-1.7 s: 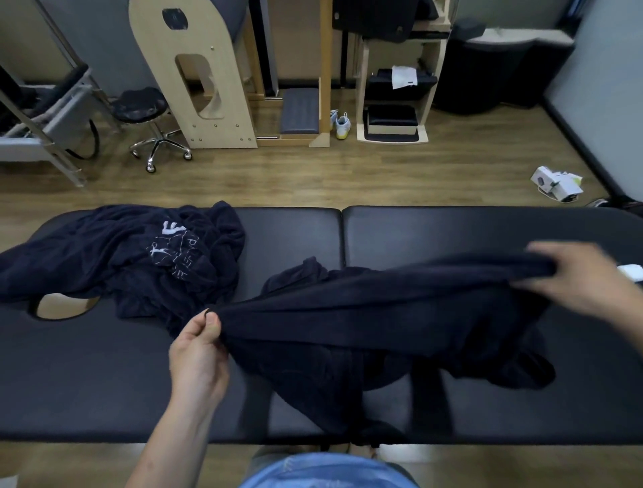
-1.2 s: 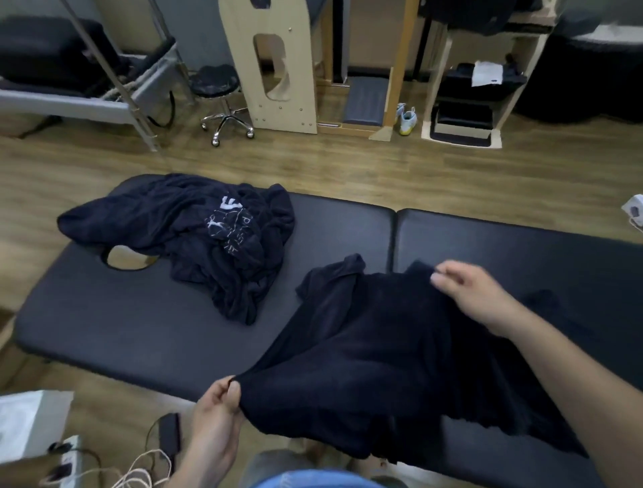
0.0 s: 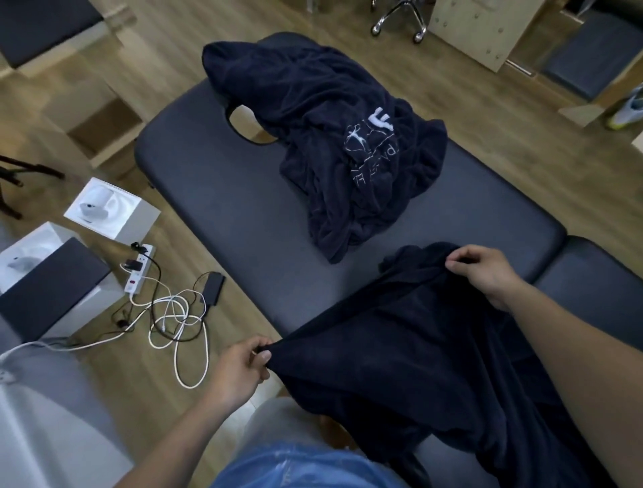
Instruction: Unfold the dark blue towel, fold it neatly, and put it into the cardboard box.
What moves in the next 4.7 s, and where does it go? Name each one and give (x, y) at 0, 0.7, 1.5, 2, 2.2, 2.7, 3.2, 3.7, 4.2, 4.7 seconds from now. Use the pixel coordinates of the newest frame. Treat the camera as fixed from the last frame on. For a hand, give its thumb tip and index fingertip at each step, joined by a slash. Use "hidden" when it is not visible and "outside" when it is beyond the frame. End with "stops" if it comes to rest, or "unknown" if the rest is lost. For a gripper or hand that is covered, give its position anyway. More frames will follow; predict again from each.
dark blue towel: (437, 367) (458, 376) (457, 366) (450, 360) (446, 361) (478, 384) hidden hidden hidden hidden
left hand: (262, 354)/(273, 353) (262, 356)/(273, 355) (264, 359)/(277, 358) (265, 354)/(280, 345) (265, 355)/(278, 356) (291, 288)/(306, 290) unknown
right hand: (445, 265)/(448, 264) (504, 247)/(496, 245) (460, 268)/(465, 276) (465, 262)/(458, 254) (449, 257)/(434, 241) (606, 308)/(593, 302) unknown

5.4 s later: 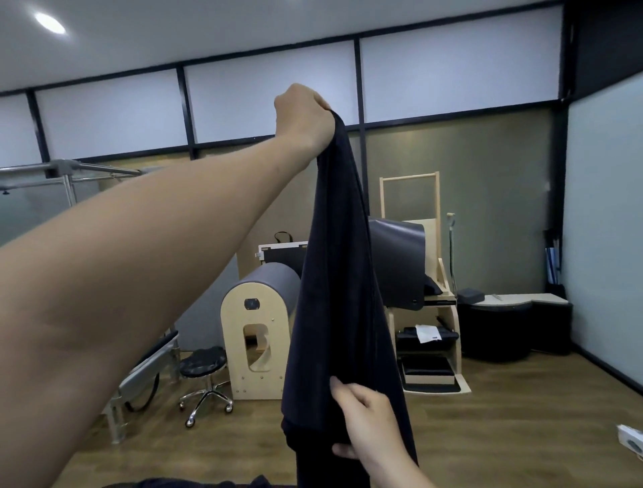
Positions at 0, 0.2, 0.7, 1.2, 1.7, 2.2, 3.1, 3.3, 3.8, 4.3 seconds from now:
dark blue towel: (340, 337) (331, 339) (326, 343) (339, 338) (329, 330) (312, 323) (309, 316) (312, 323) (317, 319) (318, 329)
left hand: (311, 122)/(330, 116) (301, 130)/(319, 124) (295, 136)/(313, 132) (282, 141)/(297, 137) (287, 115)/(307, 115) (264, 120)/(283, 121) (268, 100)/(288, 101) (281, 101)/(300, 101) (280, 105)/(296, 103) (208, 148)/(220, 149)
right hand: (324, 373)/(314, 390) (298, 412)/(309, 404) (312, 417)/(320, 408) (417, 388)/(402, 376) (367, 394)/(364, 361) (343, 387)/(353, 380) (320, 399)/(340, 373) (328, 396)/(341, 361) (348, 398)/(361, 392) (434, 325)/(440, 319)

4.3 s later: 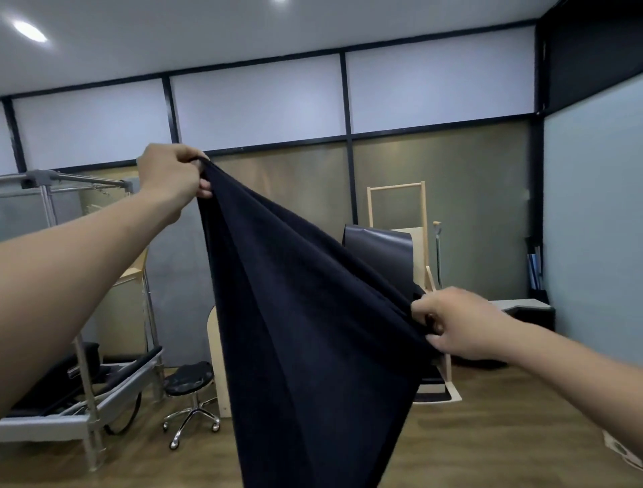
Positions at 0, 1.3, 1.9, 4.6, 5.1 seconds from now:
dark blue towel: (311, 347) (423, 204) (374, 218) outside outside
left hand: (196, 162)/(209, 163) (226, 54)/(236, 46) (191, 82)/(200, 79) outside outside
right hand: (428, 339)/(434, 333) outside (503, 62)/(495, 64) outside outside

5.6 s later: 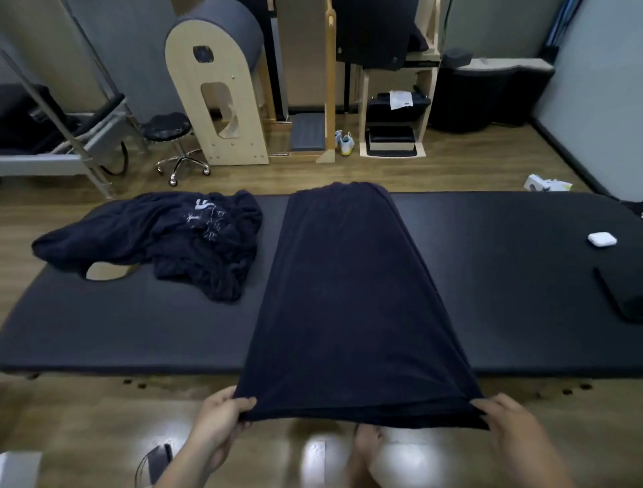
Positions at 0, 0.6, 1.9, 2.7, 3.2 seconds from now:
dark blue towel: (352, 312) (344, 346) (343, 272) (354, 264) (356, 258)
left hand: (252, 410)/(260, 397) (243, 431)/(250, 421) (284, 276)/(280, 274) (406, 281)/(406, 281) (404, 284)/(402, 283)
right hand: (498, 475)/(471, 436) (499, 459)/(481, 443) (428, 267)/(418, 265) (420, 288)/(418, 266) (426, 288)/(414, 282)

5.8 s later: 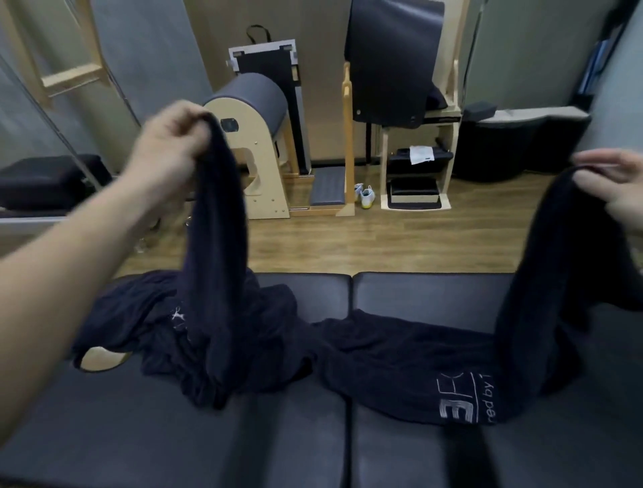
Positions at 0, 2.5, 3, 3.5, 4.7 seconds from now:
dark blue towel: hidden hidden hidden (267, 167) (334, 376)

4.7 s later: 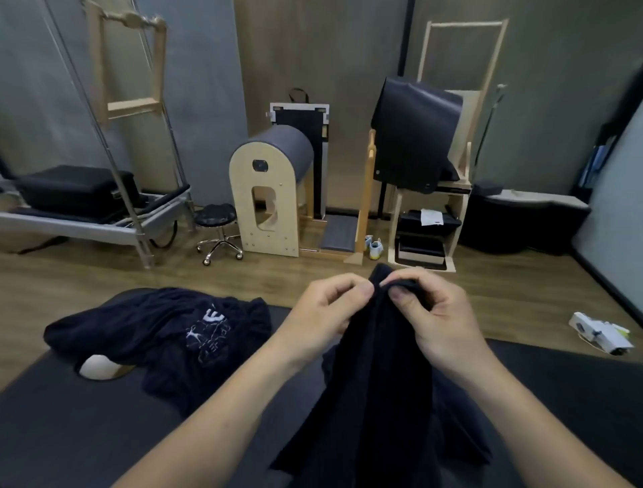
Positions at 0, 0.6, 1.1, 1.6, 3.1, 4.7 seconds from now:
dark blue towel: (382, 402) (384, 421) (383, 435) (386, 422) (373, 353) (369, 371)
left hand: (383, 289)/(381, 307) (348, 335)/(347, 371) (384, 353)/(392, 366) (377, 342)/(379, 336) (255, 394)/(236, 412) (326, 437)/(328, 437)
right hand: (388, 288)/(380, 288) (388, 362)/(380, 363) (373, 361)/(393, 357) (386, 338)/(382, 330) (439, 215)/(438, 216) (367, 288)/(371, 279)

